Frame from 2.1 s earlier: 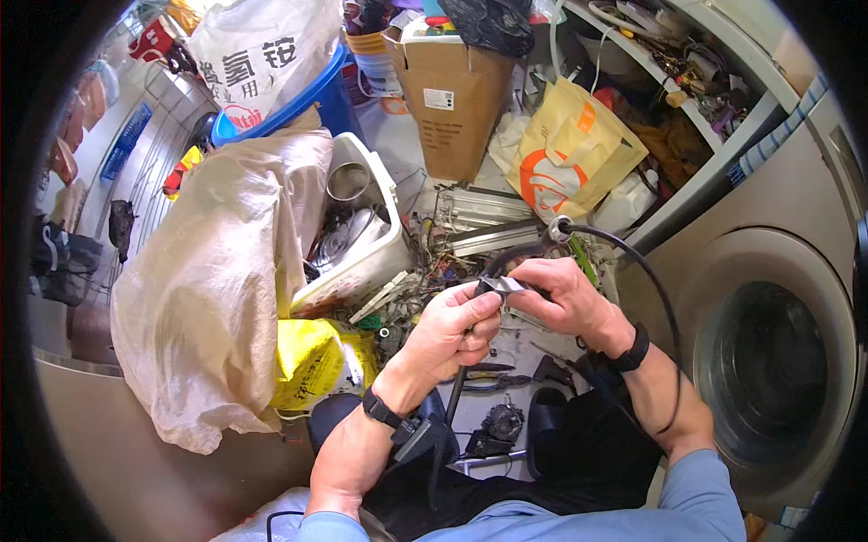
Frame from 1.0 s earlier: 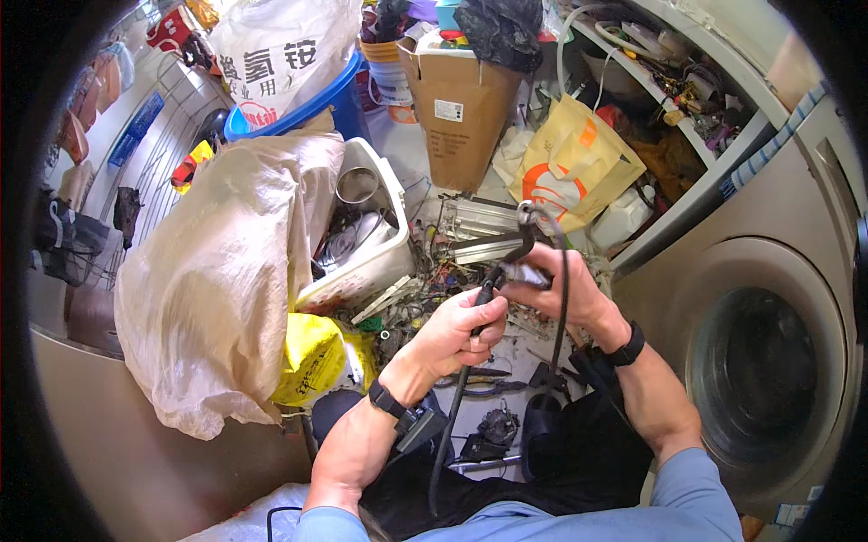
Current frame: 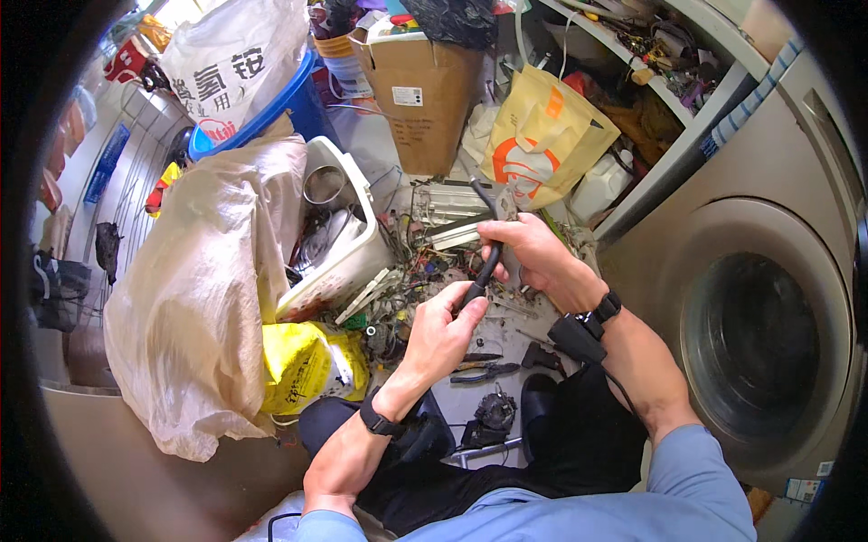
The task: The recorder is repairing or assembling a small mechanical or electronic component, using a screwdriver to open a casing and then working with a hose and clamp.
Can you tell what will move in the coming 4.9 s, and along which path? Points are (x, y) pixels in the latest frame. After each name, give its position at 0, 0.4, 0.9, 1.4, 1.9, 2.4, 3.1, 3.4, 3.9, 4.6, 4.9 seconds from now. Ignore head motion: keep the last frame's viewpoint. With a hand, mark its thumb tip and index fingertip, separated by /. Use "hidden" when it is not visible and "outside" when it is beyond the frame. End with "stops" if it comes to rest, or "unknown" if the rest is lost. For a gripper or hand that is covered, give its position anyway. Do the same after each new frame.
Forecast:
black rubber-sheathed flexible metal hose: (481, 280) (465, 276) (448, 282) (447, 281) (447, 278) (438, 272) (440, 277) (449, 271) (451, 278) (450, 279) (472, 295)
metal utility knife: (510, 237) (494, 229) (474, 285) (473, 286) (471, 280) (469, 267) (465, 278) (474, 263) (475, 288) (486, 272) (493, 277)
left hand: (483, 303)/(482, 299) (468, 292)/(472, 282) (457, 295)/(455, 269) (456, 297)/(453, 271) (457, 302)/(451, 275) (449, 297)/(438, 270) (453, 295)/(444, 268) (456, 297)/(446, 272) (447, 295)/(452, 274) (456, 291)/(466, 285) (476, 306)/(479, 300)
right hand: (482, 225)/(487, 241) (469, 230)/(482, 242) (468, 300)/(485, 287) (470, 302)/(483, 283) (464, 296)/(480, 277) (460, 281)/(474, 262) (457, 293)/(480, 279) (469, 274)/(484, 264) (470, 305)/(479, 285) (471, 294)/(481, 278) (499, 264)/(479, 247)

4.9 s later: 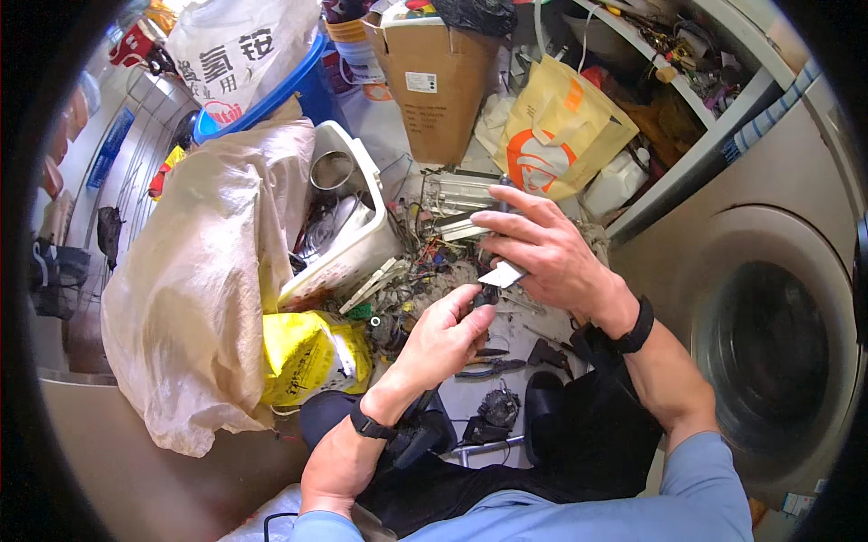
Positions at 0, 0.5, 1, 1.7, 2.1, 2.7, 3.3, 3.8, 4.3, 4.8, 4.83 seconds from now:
black rubber-sheathed flexible metal hose: (487, 290) (485, 290) (481, 270) (463, 262) (481, 279) (469, 276) (449, 266) (448, 266) (448, 274) (464, 278) (465, 278)
metal utility knife: (510, 272) (516, 269) (518, 265) (529, 232) (524, 248) (499, 283) (472, 317) (476, 309) (490, 262) (488, 288) (490, 283)
left hand: (491, 302)/(494, 296) (491, 310)/(493, 305) (489, 294)/(487, 278) (472, 274)/(472, 261) (486, 293)/(476, 299) (485, 295)/(478, 291) (464, 283)/(452, 278) (461, 287)/(456, 267) (469, 292)/(456, 267) (473, 298)/(467, 272) (473, 299)/(469, 272)
right hand: (517, 259)/(497, 241) (499, 288)/(512, 275) (495, 260)/(488, 289) (506, 232)/(508, 210) (519, 250)/(534, 241) (488, 271)/(489, 300) (462, 269)/(451, 305) (469, 261)/(450, 288) (470, 265)/(465, 255) (482, 278)/(482, 268) (482, 278)/(483, 267)

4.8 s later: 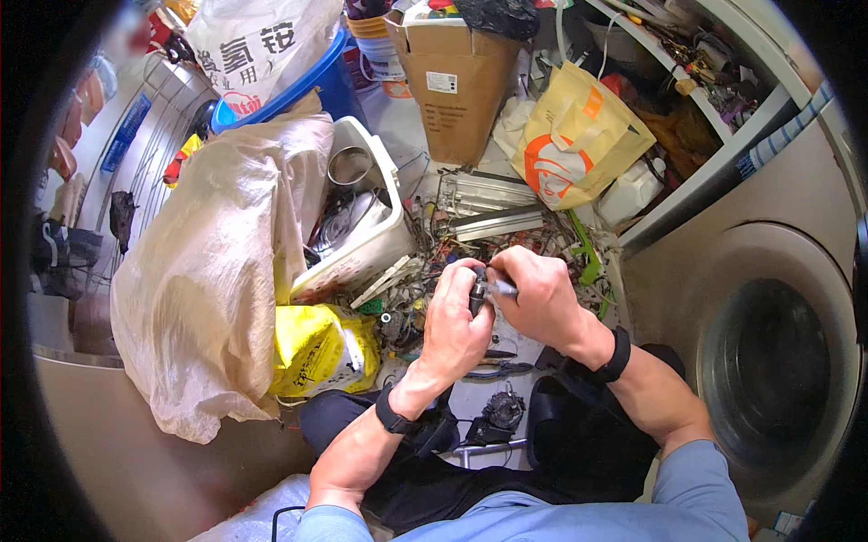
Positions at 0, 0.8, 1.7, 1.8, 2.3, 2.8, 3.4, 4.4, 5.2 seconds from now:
black rubber-sheathed flexible metal hose: (479, 280) (454, 277) (459, 288) (461, 289) (460, 274) (470, 274) (472, 291) (477, 293) (429, 298)
metal utility knife: (503, 287) (563, 216) (526, 266) (527, 267) (523, 265) (540, 257) (534, 273) (539, 279) (512, 357)
left hand: (485, 301)/(482, 275) (473, 305)/(473, 290) (441, 276)/(490, 295) (439, 275)/(489, 296) (453, 268)/(450, 271) (488, 310)/(474, 305) (464, 284)/(471, 292) (475, 293)/(473, 302) (437, 302)/(436, 290)
right hand: (495, 282)/(497, 271) (547, 218)/(554, 226) (504, 269)/(500, 255) (504, 271)/(499, 257) (497, 278)/(502, 268) (512, 265)/(518, 251) (510, 285)/(512, 271) (507, 279)/(510, 267) (503, 351)/(515, 347)

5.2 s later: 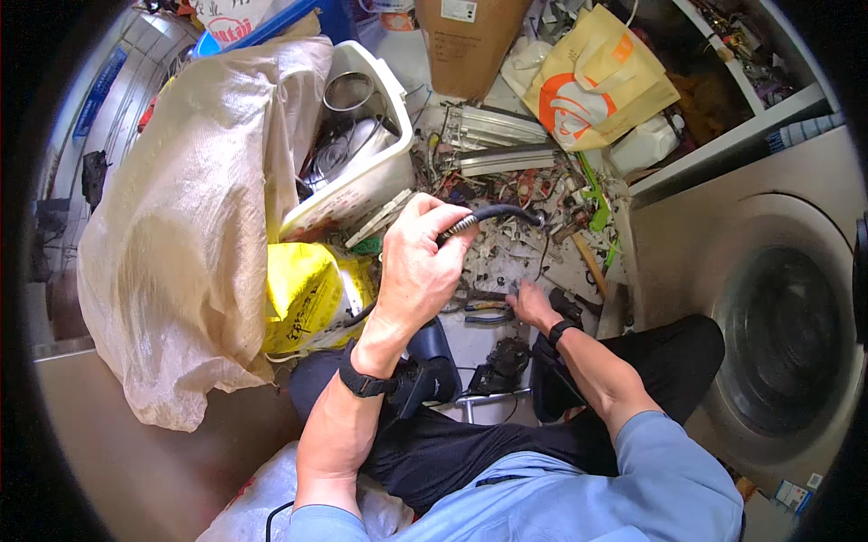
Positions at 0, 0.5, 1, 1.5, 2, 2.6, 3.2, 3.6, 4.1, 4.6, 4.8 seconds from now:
black rubber-sheathed flexible metal hose: (458, 226) (525, 250) (512, 250) (527, 204) (502, 194) (498, 212) (537, 205) (553, 190) (526, 209) (536, 217) (540, 209)
left hand: (468, 231)/(467, 217) (521, 258)/(531, 239) (509, 251)/(506, 229) (519, 205)/(511, 205) (521, 203)/(516, 198) (504, 207)/(519, 188) (539, 207)/(543, 192) (535, 181)/(535, 197) (530, 221)/(537, 207) (544, 228)/(541, 208) (551, 217)/(543, 205)
right hand: (507, 294)/(519, 291) (551, 213)/(556, 246) (527, 232)/(526, 254) (564, 220)/(567, 219) (546, 254)/(543, 235) (549, 223)/(549, 220) (556, 201)/(554, 203) (568, 263)/(565, 240) (576, 201)/(563, 208) (558, 199)/(546, 224) (553, 185)/(548, 210)

